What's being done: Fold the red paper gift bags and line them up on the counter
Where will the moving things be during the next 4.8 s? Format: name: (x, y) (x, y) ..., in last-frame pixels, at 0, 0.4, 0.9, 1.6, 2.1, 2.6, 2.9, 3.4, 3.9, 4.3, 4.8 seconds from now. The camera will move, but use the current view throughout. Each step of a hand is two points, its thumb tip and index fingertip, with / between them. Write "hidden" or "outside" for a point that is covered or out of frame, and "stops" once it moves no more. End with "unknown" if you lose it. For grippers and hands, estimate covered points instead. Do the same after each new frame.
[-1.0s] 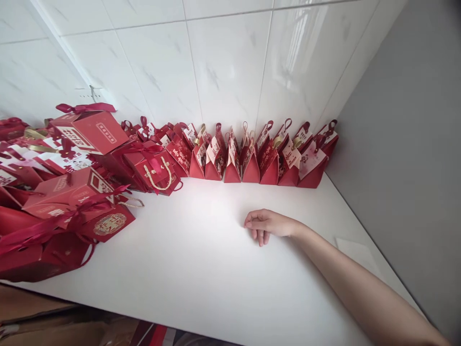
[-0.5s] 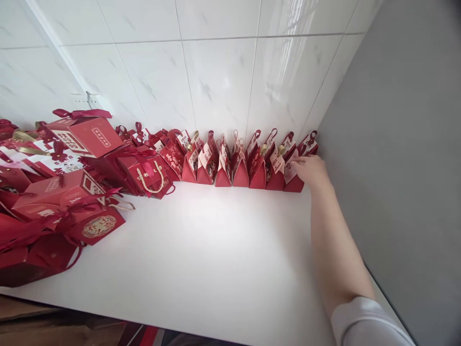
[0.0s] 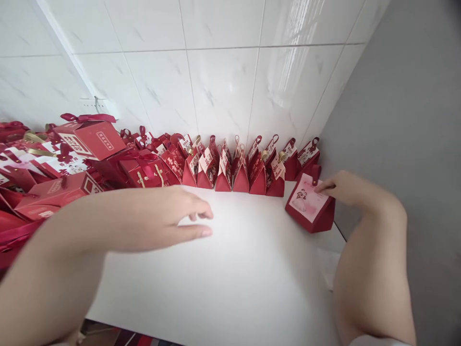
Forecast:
red triangular gift bag with pink wedding card: (271, 191) (243, 204) (235, 206) (235, 207) (236, 207) (227, 199) (227, 196) (225, 202) (230, 198) (236, 213) (235, 221)
white folded tissue: (328, 268) (328, 268) (328, 268) (328, 268) (328, 268) (328, 268) (328, 268) (328, 268) (325, 259) (282, 228) (245, 201)
left hand: (207, 231)/(210, 221) (233, 204)/(235, 177) (230, 195)/(220, 200) (233, 199)/(221, 201) (233, 200)/(219, 199) (219, 194)/(221, 194) (219, 197)/(221, 192) (211, 191)/(217, 186) (225, 212)/(228, 192) (220, 207)/(226, 203) (221, 216)/(224, 208)

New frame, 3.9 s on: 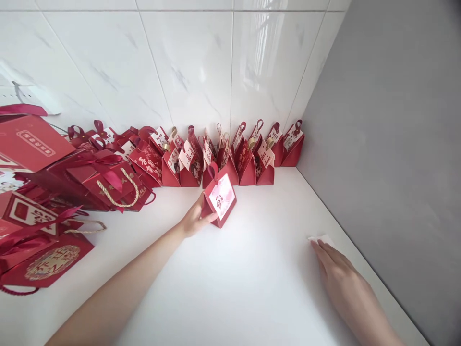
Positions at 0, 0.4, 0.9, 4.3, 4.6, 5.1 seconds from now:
red triangular gift bag with pink wedding card: (220, 198) (229, 214) (230, 224) (193, 216) stops
white folded tissue: (323, 244) (285, 226) (241, 203) (288, 193) (287, 191) (283, 178)
left hand: (217, 215)/(216, 191) (210, 209)/(216, 203) (213, 221)/(215, 210) (192, 193)/(198, 198) (193, 196)/(197, 198) (195, 196)/(197, 204)
right hand: (325, 265)/(310, 244) (290, 228)/(286, 226) (249, 209)/(240, 205) (285, 178)/(294, 172) (282, 173)/(291, 168) (274, 177)/(272, 169)

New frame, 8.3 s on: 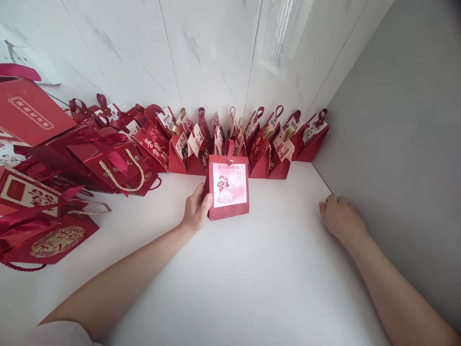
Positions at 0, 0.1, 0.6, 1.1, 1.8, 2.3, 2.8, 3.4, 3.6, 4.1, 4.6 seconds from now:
red triangular gift bag with pink wedding card: (229, 187) (229, 188) (225, 186) (225, 187) (225, 186) (220, 186) (228, 187) (224, 186) (223, 186) (221, 187) (219, 187)
white folded tissue: (313, 210) (311, 210) (221, 191) (208, 232) (330, 202) (333, 212) stops
left hand: (210, 194)/(215, 193) (211, 195)/(215, 194) (209, 192)/(215, 190) (203, 186)/(214, 188) (203, 185)/(214, 183) (196, 186)/(213, 181) (207, 187)/(225, 184) (202, 183)/(220, 183) (201, 183)/(220, 183) (201, 185)/(216, 182) (202, 189)/(213, 181)
right hand: (322, 203)/(327, 203) (309, 202)/(310, 203) (226, 194)/(222, 192) (219, 234)/(212, 237) (310, 206)/(311, 203) (232, 201)/(231, 181) (238, 197)/(236, 184) (236, 197)/(233, 187) (235, 199)/(233, 190) (234, 208)/(233, 190) (237, 206)/(231, 191)

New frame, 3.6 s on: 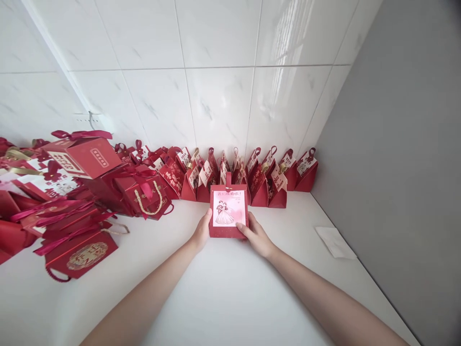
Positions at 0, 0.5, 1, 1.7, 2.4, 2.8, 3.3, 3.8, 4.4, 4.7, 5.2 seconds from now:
red triangular gift bag with pink wedding card: (229, 211) (227, 212) (225, 213) (227, 214) (233, 223) (233, 221) (234, 230) (232, 230) (232, 227) stops
left hand: (211, 208)/(227, 209) (210, 210)/(223, 208) (211, 213)/(220, 207) (211, 215)/(219, 210) (208, 227)/(210, 203) (220, 233)/(209, 202) (224, 235)/(214, 209) (228, 236)/(218, 208) (233, 240)/(222, 208) (234, 241)/(222, 209) (229, 229)/(219, 207)
right hand: (239, 223)/(238, 216) (238, 231)/(238, 215) (241, 230)/(236, 216) (241, 226)/(236, 211) (248, 230)/(244, 237) (245, 233)/(246, 229) (236, 248)/(248, 214) (234, 249)/(244, 219) (234, 246)/(237, 219) (234, 245)/(236, 222) (232, 245)/(236, 217)

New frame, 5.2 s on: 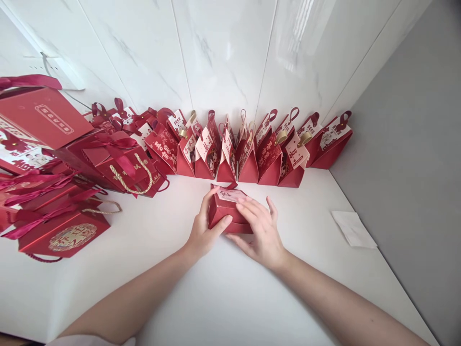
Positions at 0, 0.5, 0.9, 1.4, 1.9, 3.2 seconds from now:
red triangular gift bag with pink wedding card: (230, 210) (226, 206) (223, 205) (222, 206) (223, 208) (224, 195)
white folded tissue: (354, 229) (354, 229) (357, 218) (258, 220) (258, 225) (337, 231)
left hand: (229, 216)/(218, 188) (226, 214)/(210, 187) (220, 207)/(205, 185) (222, 210)/(206, 185) (227, 216)/(211, 188) (211, 208)/(208, 202)
right hand: (232, 232)/(239, 203) (239, 224)/(245, 197) (334, 217)/(334, 220) (257, 201)/(253, 200) (259, 205)/(252, 209) (241, 207)/(242, 207)

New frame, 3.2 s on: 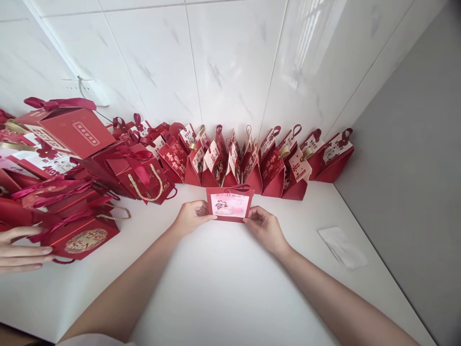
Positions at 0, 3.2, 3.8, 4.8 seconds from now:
left hand: (217, 217)/(214, 211) (225, 219)/(216, 202) (214, 207)/(217, 212) (207, 202)/(206, 193)
right hand: (246, 217)/(247, 217) (250, 266)/(242, 236) (247, 219)/(252, 193) (243, 230)/(251, 197)

